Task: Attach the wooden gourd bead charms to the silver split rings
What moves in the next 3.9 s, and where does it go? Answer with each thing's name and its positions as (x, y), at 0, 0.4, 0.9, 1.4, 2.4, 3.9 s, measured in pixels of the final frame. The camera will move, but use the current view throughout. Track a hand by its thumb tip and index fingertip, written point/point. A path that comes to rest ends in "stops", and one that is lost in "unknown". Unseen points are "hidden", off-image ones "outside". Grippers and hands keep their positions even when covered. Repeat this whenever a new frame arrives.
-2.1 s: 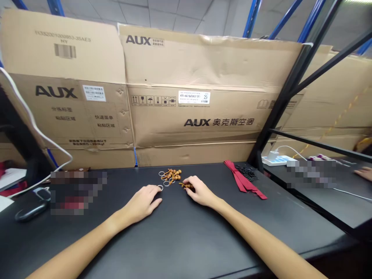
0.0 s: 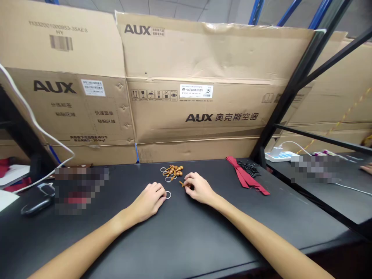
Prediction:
wooden gourd bead charm: (187, 185) (180, 192) (176, 191) (174, 200) (178, 198) (174, 196)
right hand: (188, 187)/(185, 189) (182, 189)/(182, 194) (179, 189)/(179, 194) (176, 195)/(178, 200) (176, 190)/(177, 194) (175, 201)/(174, 197)

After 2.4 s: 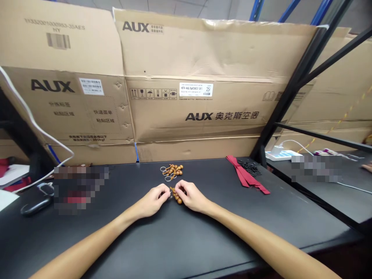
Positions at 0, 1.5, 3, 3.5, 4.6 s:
wooden gourd bead charm: (177, 198) (173, 195) (174, 194) (174, 195) (180, 177)
silver split ring: (171, 193) (168, 194) (169, 193) (169, 194) (175, 181)
left hand: (170, 191)/(168, 199) (167, 197)/(165, 199) (167, 195)/(167, 200) (167, 196)/(167, 201) (163, 190)/(160, 179)
right hand: (175, 189)/(177, 193) (175, 200)/(174, 197) stops

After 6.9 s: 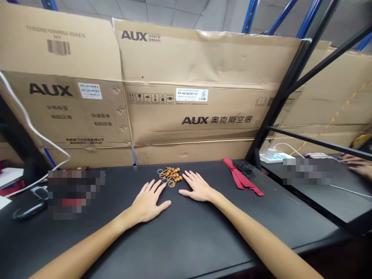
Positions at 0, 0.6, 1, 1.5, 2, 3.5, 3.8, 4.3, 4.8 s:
wooden gourd bead charm: (177, 179) (177, 181) (177, 190) (174, 194) (173, 194) (175, 189) (174, 193) (178, 186) (186, 178)
silver split ring: (171, 184) (171, 186) (170, 191) (168, 194) (167, 193) (168, 193) (168, 194) (168, 194) (156, 183)
left hand: (169, 202)/(165, 184) (170, 202)/(171, 188) (169, 201)/(170, 194) (167, 198)/(166, 200) (165, 195)/(165, 199) (166, 196)/(167, 200) (168, 198)/(166, 200) (167, 196)/(166, 200) (160, 188)/(161, 183)
right hand: (180, 191)/(182, 175) (179, 186)/(178, 183) (177, 191)/(179, 190) (172, 196)/(175, 195) (173, 197)/(176, 195) (174, 192)/(178, 192) (174, 195)/(177, 194) (178, 187)/(181, 188) (186, 180)/(187, 178)

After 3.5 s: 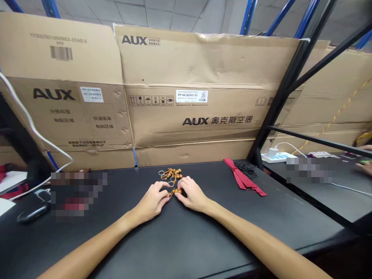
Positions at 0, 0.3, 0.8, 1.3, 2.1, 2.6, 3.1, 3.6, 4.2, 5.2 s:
wooden gourd bead charm: (177, 191) (176, 194) (180, 187) (188, 179) (189, 179) (191, 179) (191, 179) (191, 179) hidden hidden
silver split ring: (170, 195) (170, 196) (170, 195) (158, 184) (156, 183) stops
wooden gourd bead charm: (178, 176) (178, 176) (178, 176) (178, 176) (177, 185) (174, 196) (174, 197) (174, 197) (184, 182) hidden
silver split ring: (171, 184) (171, 184) (171, 184) (171, 184) (172, 197) (172, 197) (171, 197) (171, 197) (161, 185) (159, 182)
wooden gourd bead charm: hidden hidden hidden (178, 172) (178, 172) (178, 172) (178, 172) (178, 172) (178, 172) (175, 188)
silver split ring: hidden hidden hidden hidden (172, 179) (172, 179) (172, 179) (172, 179) (172, 179) (172, 200)
left hand: (168, 197)/(169, 201) (170, 199)/(169, 201) (169, 198)/(168, 201) (162, 189)/(163, 185) (168, 198)/(171, 201) (170, 198)/(170, 202) (169, 198)/(170, 202) (170, 199)/(170, 202) (160, 187)/(160, 188) (169, 202)/(172, 205)
right hand: (176, 193)/(180, 193) (176, 197)/(179, 196) (180, 188)/(182, 189) (188, 181)/(189, 179) (178, 195)/(173, 193) (176, 196)/(176, 198) (176, 196)/(176, 198) (176, 195)/(176, 198) (185, 181)/(184, 179) (179, 197)/(175, 195)

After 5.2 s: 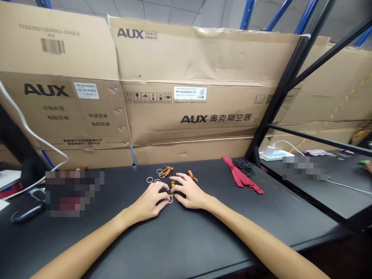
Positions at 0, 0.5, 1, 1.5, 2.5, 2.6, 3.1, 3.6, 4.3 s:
wooden gourd bead charm: (173, 186) (172, 196) (172, 194) (172, 194) (172, 194) (171, 195) (171, 197) (178, 185) hidden
silver split ring: (170, 198) (168, 196) (168, 195) (168, 195) (169, 195) (168, 196) (168, 197) (160, 186) (154, 185)
wooden gourd bead charm: (167, 172) (167, 172) (167, 172) (167, 172) (167, 172) (167, 172) (167, 172) (167, 172) (175, 194)
silver split ring: (161, 174) (161, 174) (161, 174) (161, 174) (161, 174) (161, 174) (161, 174) (161, 174) (174, 198)
left hand: (167, 201)/(170, 203) (167, 200)/(167, 201) (166, 194)/(165, 198) (167, 196)/(167, 200) (167, 197)/(167, 201) (167, 198)/(167, 201) (167, 198)/(167, 202) (160, 188)/(160, 191) (171, 204)/(175, 203)
right hand: (177, 196)/(173, 194) (175, 195)/(175, 198) (175, 192)/(176, 196) (175, 192)/(176, 195) (175, 192)/(176, 195) (174, 194)/(175, 197) (174, 195)/(174, 197) (180, 183)/(180, 185) (179, 191)/(170, 189)

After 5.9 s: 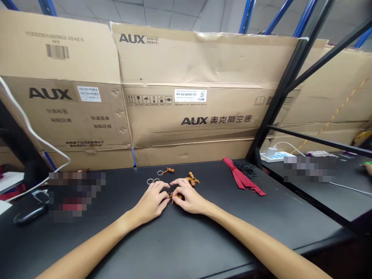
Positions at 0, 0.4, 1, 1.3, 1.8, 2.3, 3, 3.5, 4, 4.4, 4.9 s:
wooden gourd bead charm: (176, 197) (176, 195) (176, 196) (176, 194) (177, 194) (172, 196) (170, 197) (177, 187) stops
silver split ring: (170, 197) (171, 197) (169, 196) (170, 197) (170, 198) (169, 197) (169, 198) (167, 194) (161, 184) (161, 185) hidden
left hand: (168, 198)/(169, 201) (169, 200)/(169, 202) (169, 200)/(168, 201) (169, 199)/(169, 203) (168, 199)/(168, 203) (169, 201)/(170, 202) (169, 200)/(170, 203) (166, 196)/(166, 199) (162, 185)/(163, 177) (165, 188)/(163, 176) (168, 200)/(173, 191)
right hand: (175, 198)/(175, 201) (176, 194)/(176, 197) (174, 197)/(175, 200) (176, 194)/(177, 196) (176, 196)/(176, 197) (173, 199)/(173, 201) (173, 199)/(172, 201) (178, 189)/(178, 189) (181, 183)/(180, 181) (180, 184)/(180, 182) (181, 185)/(176, 178)

